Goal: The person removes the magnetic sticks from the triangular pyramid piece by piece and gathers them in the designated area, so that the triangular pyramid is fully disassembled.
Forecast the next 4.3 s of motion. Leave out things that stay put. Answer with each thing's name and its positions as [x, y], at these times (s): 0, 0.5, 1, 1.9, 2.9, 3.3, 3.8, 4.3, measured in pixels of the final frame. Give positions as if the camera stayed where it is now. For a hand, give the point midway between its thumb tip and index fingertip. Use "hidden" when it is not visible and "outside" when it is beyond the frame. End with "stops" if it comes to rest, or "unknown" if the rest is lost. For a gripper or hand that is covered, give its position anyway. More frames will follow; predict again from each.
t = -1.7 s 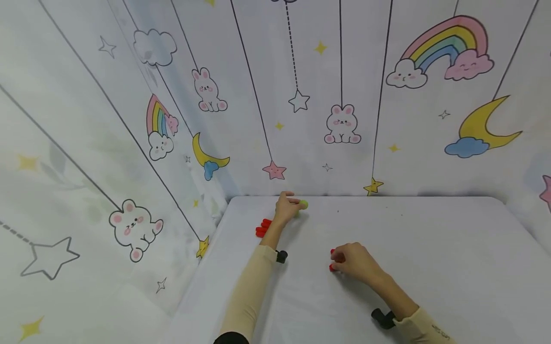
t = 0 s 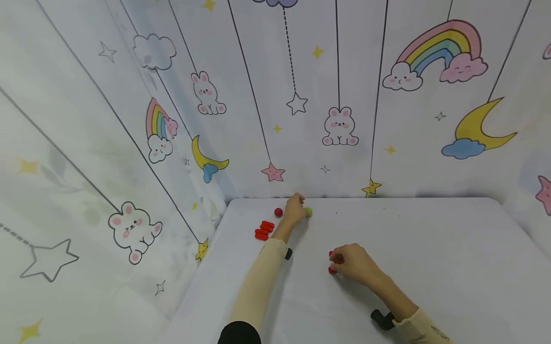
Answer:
red magnetic stick: [332, 269] [333, 269] [333, 267] [334, 267] [332, 264] [329, 263] [326, 261] [298, 249]
left hand: [308, 206] [305, 203] [309, 216] [327, 254] [329, 257] [327, 255] [321, 252] [296, 240]
right hand: [334, 265] [335, 264] [340, 261] [347, 263] stops

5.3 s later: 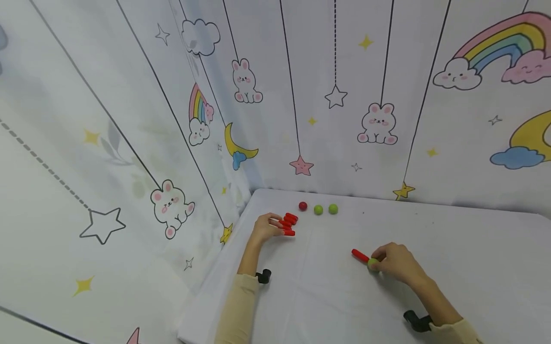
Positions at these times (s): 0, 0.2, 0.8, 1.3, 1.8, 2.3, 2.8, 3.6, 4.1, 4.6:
left hand: [284, 226] [282, 226] [280, 227] [280, 227] [279, 225] [287, 221] [318, 232] [349, 247] [362, 258] [359, 255]

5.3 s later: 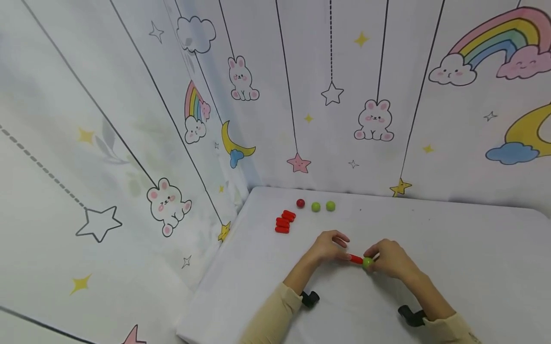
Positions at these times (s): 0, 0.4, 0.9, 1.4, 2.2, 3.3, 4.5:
red magnetic stick: [355, 259] [351, 260] [333, 245] [311, 237] [286, 234] [283, 235] [288, 236]
green magnetic ball: [368, 263] [364, 264] [373, 264] [373, 264] [373, 264] [374, 265] [362, 231]
left hand: [351, 250] [348, 251] [331, 236] [308, 229] [281, 227] [278, 230] [293, 219]
right hand: [369, 265] [366, 267] [377, 266] [376, 266] [377, 266] [376, 266] [364, 232]

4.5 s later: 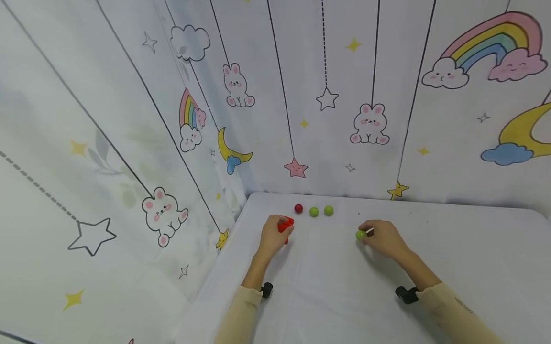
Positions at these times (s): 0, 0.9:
green magnetic ball: [361, 235] [345, 213]
right hand: [363, 236] [347, 212]

